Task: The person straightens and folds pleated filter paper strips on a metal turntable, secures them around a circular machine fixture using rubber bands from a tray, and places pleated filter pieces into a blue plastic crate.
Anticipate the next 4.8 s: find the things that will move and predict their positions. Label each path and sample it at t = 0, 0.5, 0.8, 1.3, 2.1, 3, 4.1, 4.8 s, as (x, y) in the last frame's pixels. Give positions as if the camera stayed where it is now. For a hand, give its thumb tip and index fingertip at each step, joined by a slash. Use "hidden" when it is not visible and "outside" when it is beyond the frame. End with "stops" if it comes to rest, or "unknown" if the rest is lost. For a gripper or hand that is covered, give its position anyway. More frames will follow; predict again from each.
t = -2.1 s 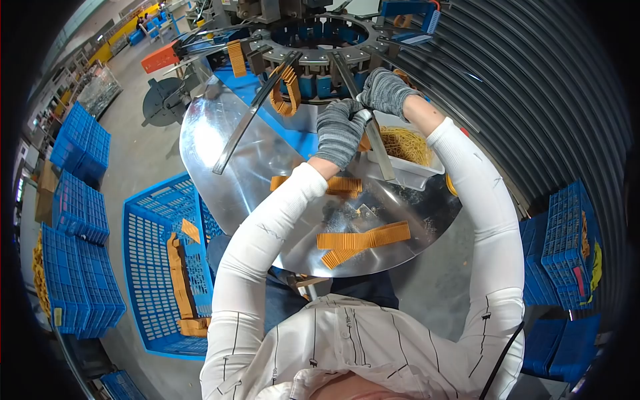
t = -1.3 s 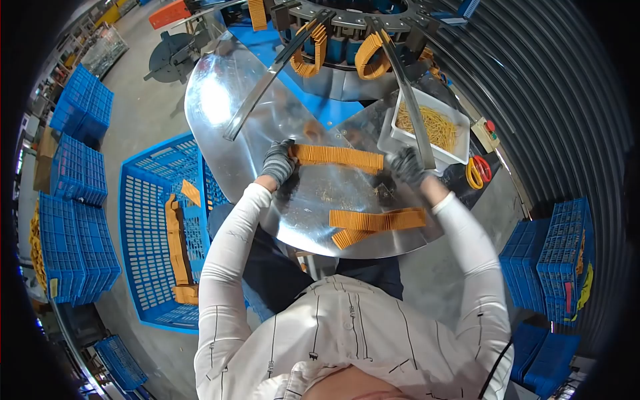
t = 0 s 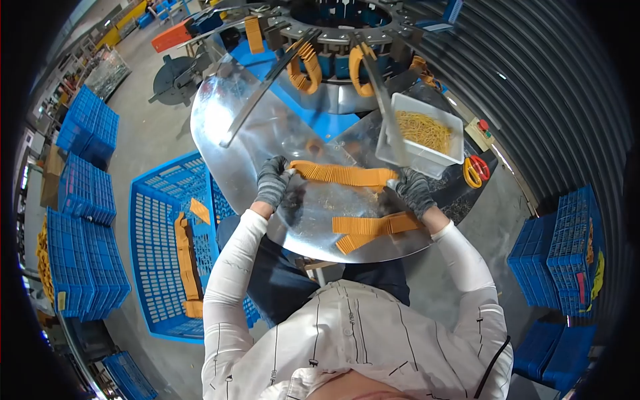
orange pleated paper strip: (343, 175) (388, 151) (388, 141) (391, 118) (380, 104) (305, 66) stops
orange pleated paper strip: hidden (387, 180) (387, 180) (387, 180) (387, 180) (388, 175) (384, 154) (429, 120)
left hand: (290, 170)/(287, 168) (336, 141)/(334, 140) (389, 102)/(387, 103) (404, 106)/(391, 95) (322, 159)/(321, 155) (350, 179)/(350, 161) (333, 148)/(327, 146) (395, 87)/(391, 91)
right hand: (391, 182)/(397, 181) (443, 144)/(440, 143) (406, 98)/(409, 103) (393, 85)/(395, 91) (379, 77)/(391, 74) (423, 187)/(429, 182) (437, 152)/(440, 157) (399, 90)/(401, 95)

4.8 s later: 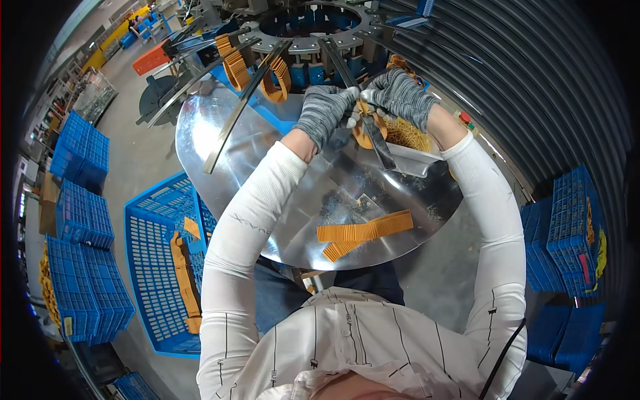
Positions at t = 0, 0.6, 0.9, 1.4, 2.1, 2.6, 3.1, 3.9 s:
orange pleated paper strip: (369, 130) (342, 111) (323, 80) (265, 82) stops
orange pleated paper strip: (364, 230) (364, 230) (364, 230) (368, 230) (361, 222) (356, 216) (370, 140) (359, 131)
left hand: (359, 92)/(356, 97) (351, 105)/(342, 98) (318, 210)/(312, 198) (328, 240)/(325, 224) (318, 228)/(318, 220) (311, 221)/(308, 218) (339, 133)/(338, 136) (364, 104)/(357, 95)
right hand: (363, 95)/(367, 100) (346, 80)/(360, 81) (338, 55)/(341, 56) (406, 223)/(413, 219) (404, 218)/(406, 211) (402, 218)/(405, 213) (404, 130)/(403, 127) (360, 88)/(364, 93)

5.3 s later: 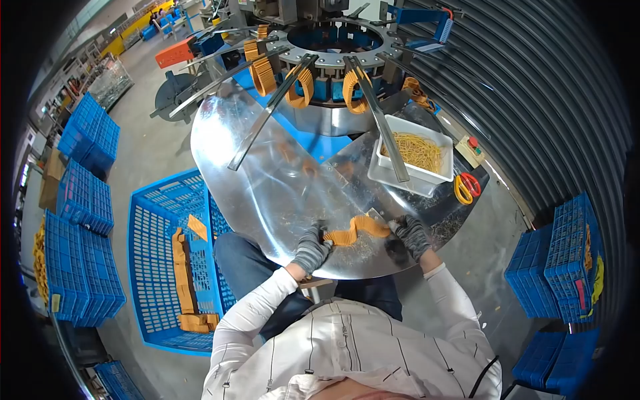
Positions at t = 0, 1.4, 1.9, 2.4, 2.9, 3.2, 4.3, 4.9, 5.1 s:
orange pleated paper strip: (355, 90) (355, 90) (355, 90) (355, 90) (308, 88) (296, 85) (260, 76) stops
orange pleated paper strip: (357, 228) (389, 142) (384, 144) (370, 125) (340, 86) stops
bundle of orange pleated strips: (198, 323) (198, 323) (198, 323) (198, 323) (198, 323) (198, 323) (209, 320) (205, 314) (194, 297)
left hand: (328, 239)/(328, 230) (373, 129)/(375, 133) (386, 125)/(379, 117) (366, 110)/(357, 102) (299, 66)/(288, 65) (314, 78)/(311, 71) (182, 318)/(182, 320) (184, 306)/(177, 319) (174, 294)/(174, 307)
right hand: (392, 222)/(392, 222) (401, 129)/(403, 134) (383, 110)/(386, 115) (369, 93)/(379, 89) (380, 72)/(376, 75) (391, 160)/(387, 158) (251, 238)/(260, 233) (263, 229)/(268, 235) (256, 234)/(262, 235)

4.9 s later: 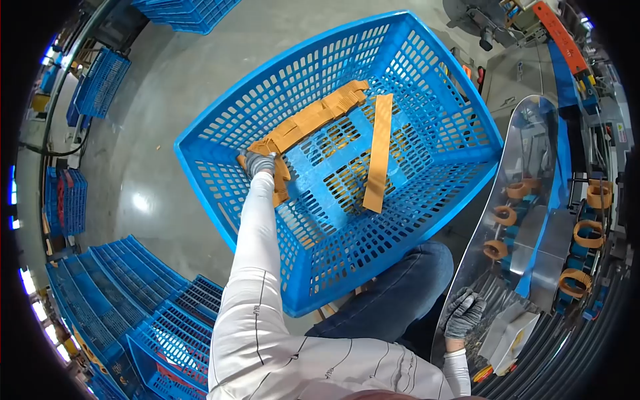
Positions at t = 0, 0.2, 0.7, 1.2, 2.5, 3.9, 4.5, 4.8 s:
bundle of orange pleated strips: (274, 172) (294, 159) (458, 325) (467, 358) (479, 354) (480, 340) (477, 335) (468, 324)
left hand: (275, 152)/(245, 147) (291, 140)/(264, 142) (473, 316)/(478, 279) (485, 361)/(498, 336) (503, 367)/(507, 353) (502, 360)/(507, 339) (513, 353)/(502, 347) (508, 349)/(498, 346)
right hand: (473, 296)/(467, 301) (472, 299)/(467, 297) (490, 329)/(476, 311) (479, 359)/(476, 342) (484, 370)/(487, 361) (498, 365)/(500, 353) (509, 354)/(505, 344) (493, 344)/(491, 335)

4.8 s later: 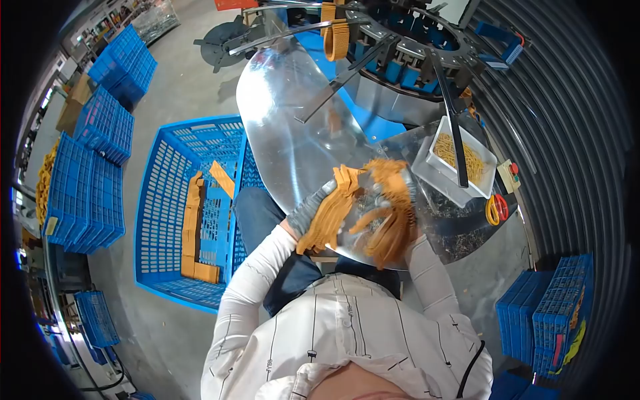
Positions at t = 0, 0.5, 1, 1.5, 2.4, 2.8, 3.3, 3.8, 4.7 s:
bundle of orange pleated strips: (358, 208) (324, 128) (358, 165) (362, 156) stops
bundle of orange pleated strips: (205, 272) (205, 272) (205, 272) (205, 272) (196, 270) (191, 242) (209, 241) (274, 275) (326, 210)
left hand: (330, 182)/(352, 190) (322, 142)/(320, 122) (338, 176)/(342, 151) (196, 229)/(196, 228) (201, 258)/(203, 252) (200, 243)/(196, 235) (205, 226)/(212, 213) (267, 244)/(284, 235) (299, 185)/(324, 187)
right hand: (401, 189)/(388, 188) (413, 145)/(425, 129) (353, 186)/(356, 161) (326, 213)/(327, 194) (289, 235)/(287, 231) (270, 244)/(268, 234) (245, 222)/(237, 210) (311, 215)/(310, 219) (488, 164)/(489, 161)

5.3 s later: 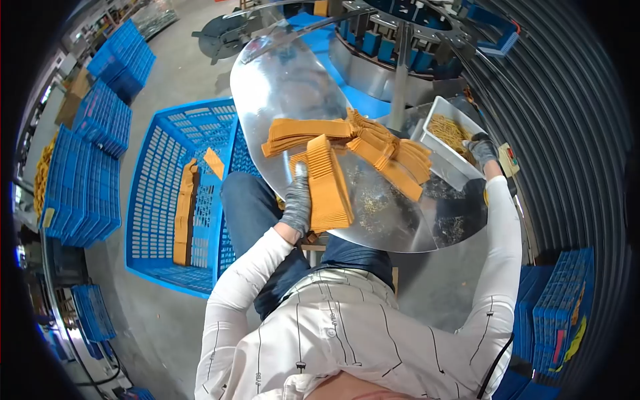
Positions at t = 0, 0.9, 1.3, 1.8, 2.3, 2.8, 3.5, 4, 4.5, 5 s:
bundle of orange pleated strips: (326, 185) (319, 193) (328, 203) (228, 204) (292, 149) (302, 158) (321, 156) (302, 156) stops
left hand: (302, 163)/(320, 168) (292, 170)/(305, 173) (299, 180)/(317, 184) (189, 185)/(229, 189) (299, 161)/(287, 138) (323, 165)/(316, 139) (320, 174)/(318, 144) (188, 227)/(190, 225) (176, 255)/(184, 252) (165, 246)/(173, 258)
right hand: (465, 147)/(472, 134) (324, 185)/(326, 177) (342, 190)/(338, 179) (398, 149)/(380, 143) (370, 189)/(367, 163) (395, 134)/(400, 132) (360, 170)/(370, 146) (302, 230)/(303, 219) (291, 224)/(289, 220) (264, 218)/(265, 214)

